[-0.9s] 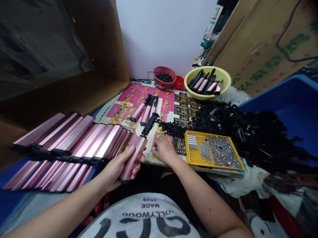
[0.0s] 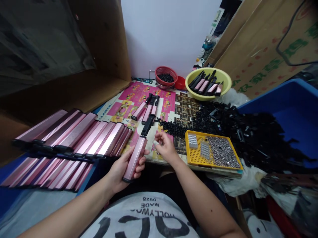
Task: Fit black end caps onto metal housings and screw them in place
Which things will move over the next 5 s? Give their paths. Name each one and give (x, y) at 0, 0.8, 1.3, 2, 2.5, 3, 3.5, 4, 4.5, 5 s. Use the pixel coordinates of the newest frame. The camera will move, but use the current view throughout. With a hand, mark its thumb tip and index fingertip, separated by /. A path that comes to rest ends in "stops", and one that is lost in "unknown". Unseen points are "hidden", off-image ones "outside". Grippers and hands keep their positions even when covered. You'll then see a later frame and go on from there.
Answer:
pink metal housing with black insert: (138, 151) (153, 151) (154, 161) (145, 155) hidden hidden hidden hidden hidden hidden
pink metal housing with black insert: (141, 108) (141, 108) (141, 108) (141, 108) (143, 105) (141, 100) (144, 148) (144, 152) (148, 158) (153, 150)
left hand: (137, 148)/(148, 152) (151, 161)/(150, 161) (147, 170)/(153, 156) (141, 161)/(140, 154) (141, 113)/(135, 113) (136, 96)/(137, 108) (143, 152)/(145, 154) (142, 151)/(153, 158) (146, 153)/(155, 168) (148, 167)/(150, 156)
right hand: (155, 143)/(155, 137) (168, 142)/(166, 135) (175, 135)/(173, 130) (171, 134)/(159, 137) (166, 142)/(163, 142) (164, 145)/(161, 135) (163, 146)/(155, 141) (159, 139)/(162, 133) (162, 143)/(161, 130) (171, 133)/(170, 132)

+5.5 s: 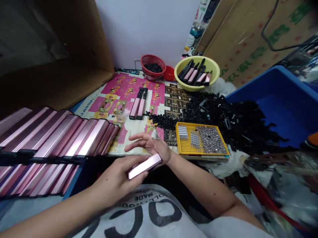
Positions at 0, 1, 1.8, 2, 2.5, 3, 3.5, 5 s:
pink metal housing with black insert: (136, 105) (133, 102) (129, 143) (129, 149) (133, 153) (136, 153) (139, 160) hidden
pink metal housing with black insert: (142, 105) (142, 105) (142, 105) (142, 105) (142, 105) (142, 105) (142, 105) (126, 150)
left hand: (145, 176)/(152, 159) (142, 104)/(136, 110) (128, 146)/(134, 147) (129, 145)/(142, 151) (134, 147)/(145, 162) (129, 166)/(136, 154) (139, 163)/(140, 156) (126, 147)/(136, 150)
right hand: (157, 130)/(133, 138) (157, 135)/(152, 132) (150, 144)/(146, 137) (147, 131)/(150, 126) (148, 136)/(146, 126) (181, 118)/(169, 114) (160, 125)/(146, 129) (156, 147)/(148, 142)

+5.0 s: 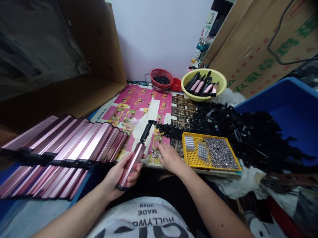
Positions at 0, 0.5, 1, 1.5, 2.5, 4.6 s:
pink metal housing with black insert: (135, 157) (145, 160) (147, 155) (146, 161) (124, 168) hidden
bunch of pink metal housings: (94, 143) (94, 143) (94, 143) (94, 143) (94, 143) (101, 156)
left hand: (135, 154)/(144, 158) (148, 163)/(148, 157) (148, 167)/(143, 160) (147, 168)/(147, 162) (129, 171)/(129, 162) (86, 139)/(97, 139)
right hand: (163, 156)/(156, 150) (156, 143)/(160, 138) (159, 146)/(163, 143) (157, 150)/(155, 140) (154, 174)/(148, 167) (112, 150)/(115, 148)

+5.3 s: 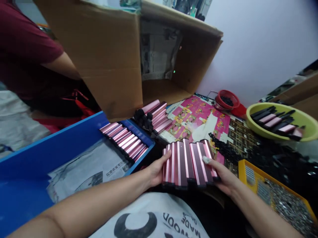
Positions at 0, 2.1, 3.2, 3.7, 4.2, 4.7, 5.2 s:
bunch of pink metal housings: (189, 163) (125, 141) (130, 146) stops
left hand: (171, 152)/(180, 159) (123, 124)/(122, 122) (122, 148)/(134, 148) unknown
right hand: (201, 159)/(196, 157) (137, 158)/(131, 151) (143, 152)/(140, 150) (142, 155)/(137, 151) (143, 156)/(139, 154) (143, 158)/(138, 155) (145, 156)/(140, 153)

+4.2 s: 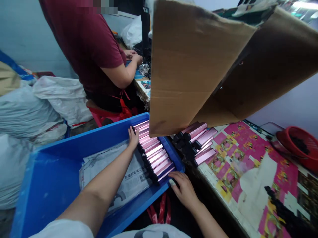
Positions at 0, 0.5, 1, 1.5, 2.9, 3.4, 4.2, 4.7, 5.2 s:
bunch of pink metal housings: (153, 151) (152, 153) (152, 152) (157, 158) (151, 145) stops
bunch of pink metal housings: (196, 143) (196, 143) (196, 143) (196, 143) (198, 164) (130, 164) (124, 149) (123, 152) (122, 151)
left hand: (139, 129)/(135, 125) (144, 134)/(143, 131) (138, 136)/(138, 136) (154, 147)/(152, 140) (186, 152)/(198, 157) (118, 162)/(130, 159) (119, 146)/(116, 145) (137, 159)/(137, 157) (138, 157)/(137, 155)
right hand: (172, 182)/(167, 177) (172, 184)/(166, 178) (175, 185)/(170, 178) (190, 183)/(185, 175) unknown

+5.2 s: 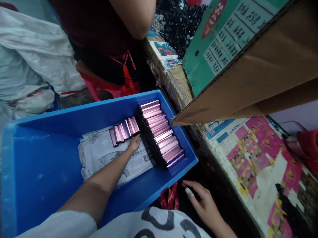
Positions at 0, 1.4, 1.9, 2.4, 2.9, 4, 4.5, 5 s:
bunch of pink metal housings: (124, 131) (127, 128) (154, 134) hidden hidden hidden hidden hidden
left hand: (141, 138)/(140, 136) (124, 128)/(121, 126) (173, 158)/(175, 154) (250, 164)/(250, 147) (237, 168)/(240, 162) unknown
right hand: (190, 194)/(183, 184) (192, 196)/(186, 185) (235, 198)/(230, 186) (262, 177)/(264, 165) (244, 190)/(257, 167) unknown

